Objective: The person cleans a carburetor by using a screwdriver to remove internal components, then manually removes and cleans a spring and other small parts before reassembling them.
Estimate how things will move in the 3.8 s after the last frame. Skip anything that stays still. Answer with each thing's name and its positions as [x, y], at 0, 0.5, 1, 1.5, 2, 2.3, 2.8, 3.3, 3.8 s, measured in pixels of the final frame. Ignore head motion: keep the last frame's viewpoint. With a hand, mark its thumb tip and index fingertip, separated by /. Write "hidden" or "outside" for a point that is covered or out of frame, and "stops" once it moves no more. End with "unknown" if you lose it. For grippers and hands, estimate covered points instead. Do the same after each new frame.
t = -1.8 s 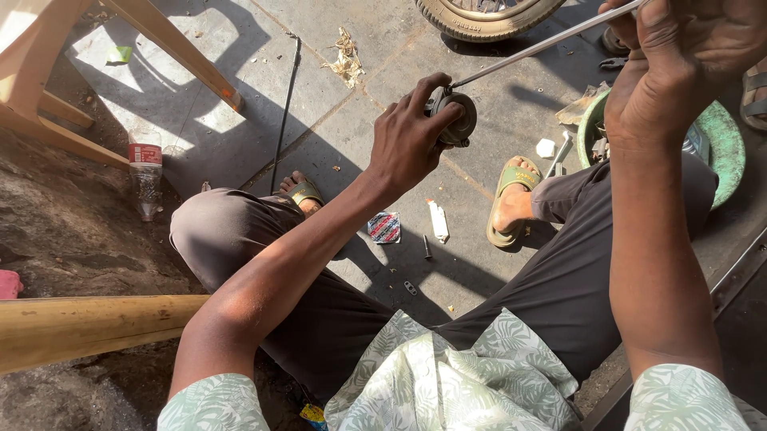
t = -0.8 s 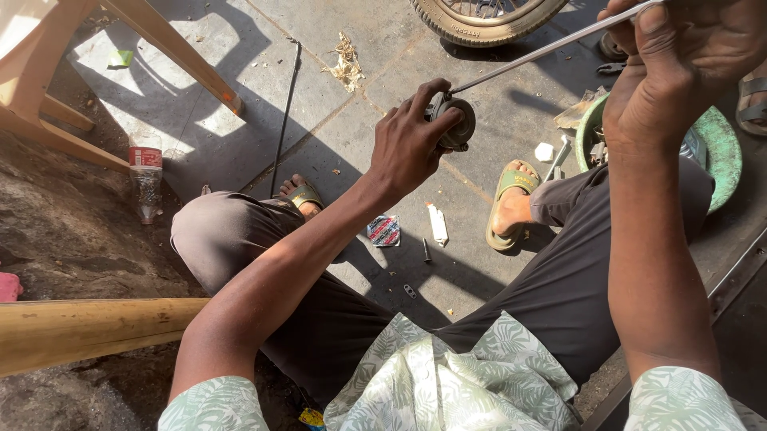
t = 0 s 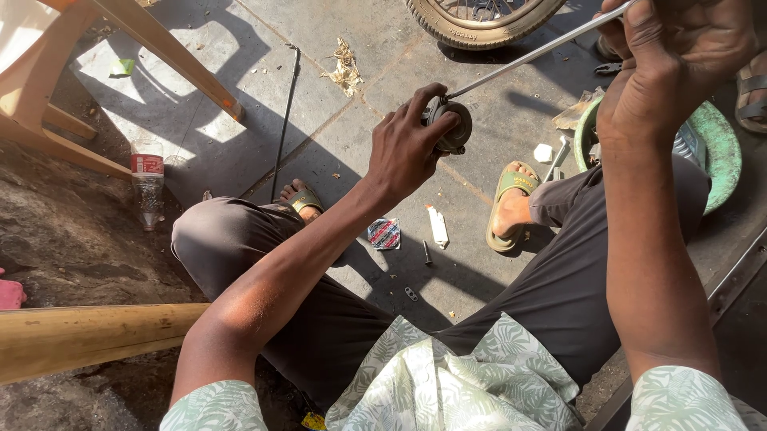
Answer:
metal carburetor body: [441, 131] [440, 132] [440, 135] [439, 135] [439, 138] [440, 141] [442, 142] stops
green-handled screwdriver: [593, 24] [600, 23] [601, 30] [599, 37] [594, 28] [592, 33] [587, 31] [583, 28] [578, 30]
round metal carburetor cap: [453, 123] [451, 126] [451, 129] [450, 129] [451, 132] stops
left hand: [448, 140]/[457, 119] [446, 142]/[455, 122] [445, 143]/[455, 123] [442, 144]/[454, 124] [443, 145]/[455, 125] [443, 149]/[456, 127] [445, 155]/[457, 128] [439, 154]/[456, 130] [448, 162]/[455, 125]
right hand: outside/[643, 2] [615, 4]/outside [603, 15]/outside [603, 16]/[617, 15] [605, 19]/[627, 1] [599, 13]/[616, 8] [591, 19]/[610, 10] [592, 16]/[603, 6] [594, 16]/[602, 12]

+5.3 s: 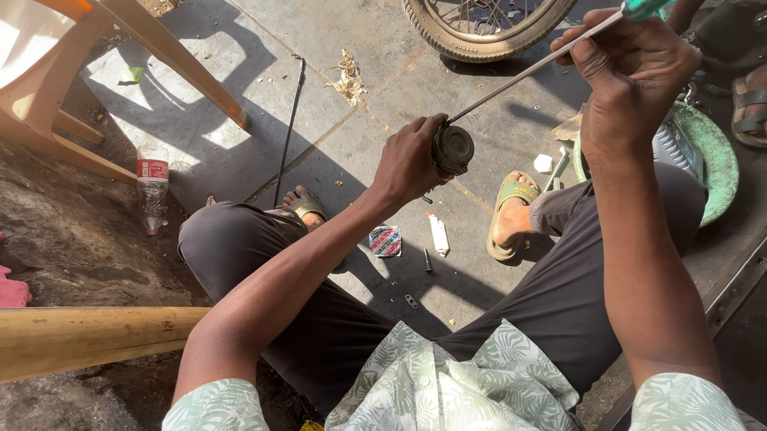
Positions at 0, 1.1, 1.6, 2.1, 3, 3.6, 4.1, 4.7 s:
green-handled screwdriver: [578, 41] [575, 46] [579, 53] [578, 58] [578, 49] [577, 53] [578, 57] [574, 48]
left hand: [451, 177]/[445, 118] [447, 183]/[447, 120] [446, 177]/[441, 112] [448, 178]/[447, 119] [455, 183]/[452, 123] [454, 177]/[449, 116] [455, 173]/[444, 113] [451, 173]/[440, 95]
right hand: [573, 34]/[587, 20] [588, 35]/[600, 22] [595, 38]/[606, 23] [604, 24]/[605, 27] [600, 20]/[611, 25] [602, 29]/[620, 38] [605, 33]/[630, 19] [607, 19]/[615, 23]

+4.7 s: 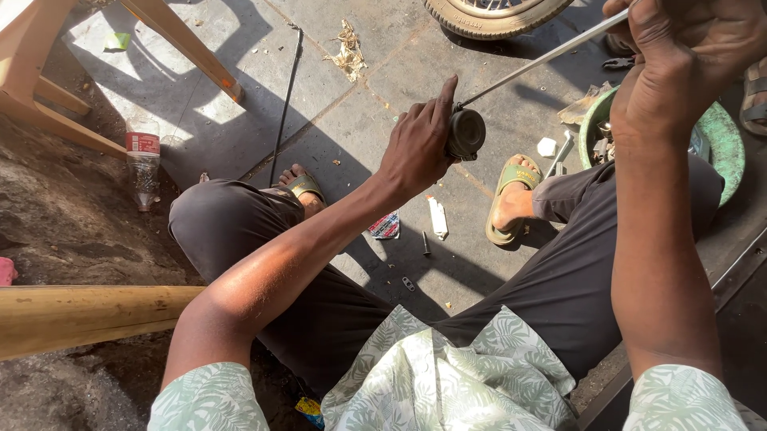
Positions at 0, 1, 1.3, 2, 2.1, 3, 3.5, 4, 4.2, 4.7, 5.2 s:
round metal carburetor cap: [467, 131] [468, 131] [470, 131] [457, 112] [456, 113] [455, 116] [458, 117] [457, 121] stops
left hand: [458, 159]/[449, 77] [465, 160]/[464, 97] [464, 162]/[466, 98] [459, 145]/[447, 85] [459, 145]/[447, 83] [456, 149]/[447, 88] [457, 150]/[449, 88] [455, 155]/[448, 93] stops
right hand: outside/[647, 0] outside/[625, 1] outside [645, 5]/[643, 0] [643, 5]/outside [623, 5]/[629, 10] [627, 1]/[632, 3] [614, 9]/[618, 3] [607, 11]/[608, 6] [606, 10]/outside [600, 11]/outside

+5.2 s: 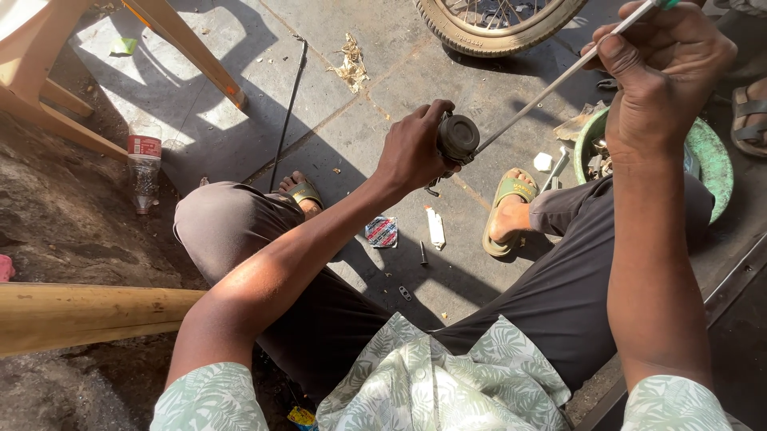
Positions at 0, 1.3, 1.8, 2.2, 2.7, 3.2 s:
green-handled screwdriver: [596, 50] [595, 40] [593, 46] [587, 45] [578, 52] [582, 50]

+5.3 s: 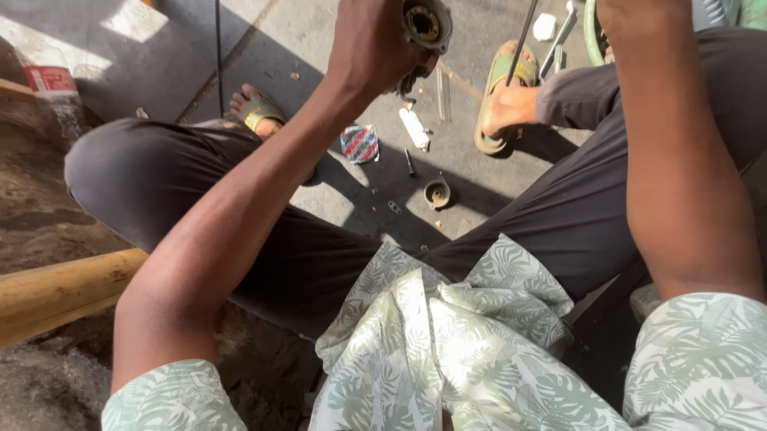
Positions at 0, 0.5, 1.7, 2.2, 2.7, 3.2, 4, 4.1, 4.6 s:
metal carburetor body: [422, 36] [418, 18] [354, 112] outside outside outside outside [348, 3] outside
green-handled screwdriver: [530, 18] [487, 102] [443, 101] stops
long coil spring: [443, 95] [443, 95] [443, 95] [443, 95] [443, 95] [443, 95] [433, 8] [421, 31] outside
left hand: [434, 46]/outside [431, 12]/[425, 11] [355, 136]/[364, 89] outside outside outside [344, 19]/outside [350, 25]/outside outside
right hand: [516, 7]/[525, 1] [474, 91]/[481, 81] [414, 127]/[406, 113] outside outside [412, 63]/[405, 65] [441, 74]/[439, 65] [432, 88]/[432, 83] [450, 39]/[438, 21]

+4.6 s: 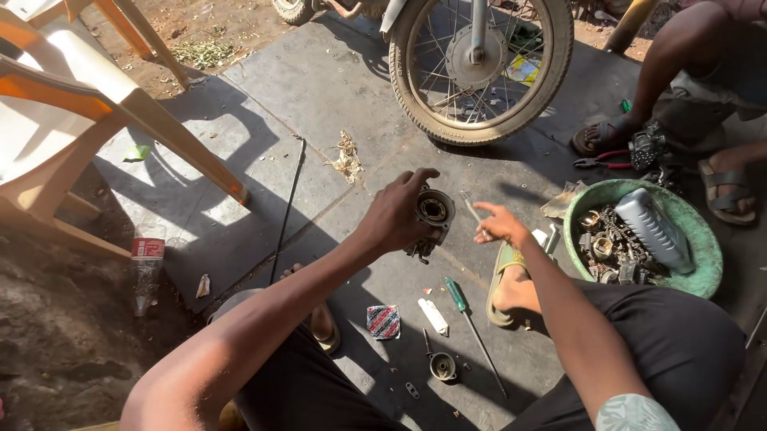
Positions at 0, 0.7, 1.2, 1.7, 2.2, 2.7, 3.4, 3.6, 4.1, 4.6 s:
metal carburetor body: [430, 218] [434, 230] [443, 227] [456, 238] [460, 233] [467, 246] [461, 250] [454, 244] [457, 221] [453, 213]
long coil spring: [475, 213] [473, 160] [495, 182] [489, 181] [489, 170] [484, 185] [468, 202] [457, 202] [489, 225] [486, 215]
left hand: [435, 237]/[435, 179] [447, 247]/[435, 171] [458, 249]/[447, 174] [466, 261]/[469, 188] [468, 257]/[471, 184] [470, 267]/[477, 188] [462, 272]/[475, 208] [459, 267]/[466, 220] [468, 241]/[469, 198] [464, 232]/[460, 186]
right hand: [481, 227]/[472, 207] [471, 157]/[476, 153] [493, 178]/[498, 169] [481, 181]/[481, 166] [494, 176]/[490, 157] [472, 193]/[466, 180] [462, 195]/[440, 186] [444, 195]/[431, 184] [586, 163]/[564, 76] [630, 158]/[624, 64]

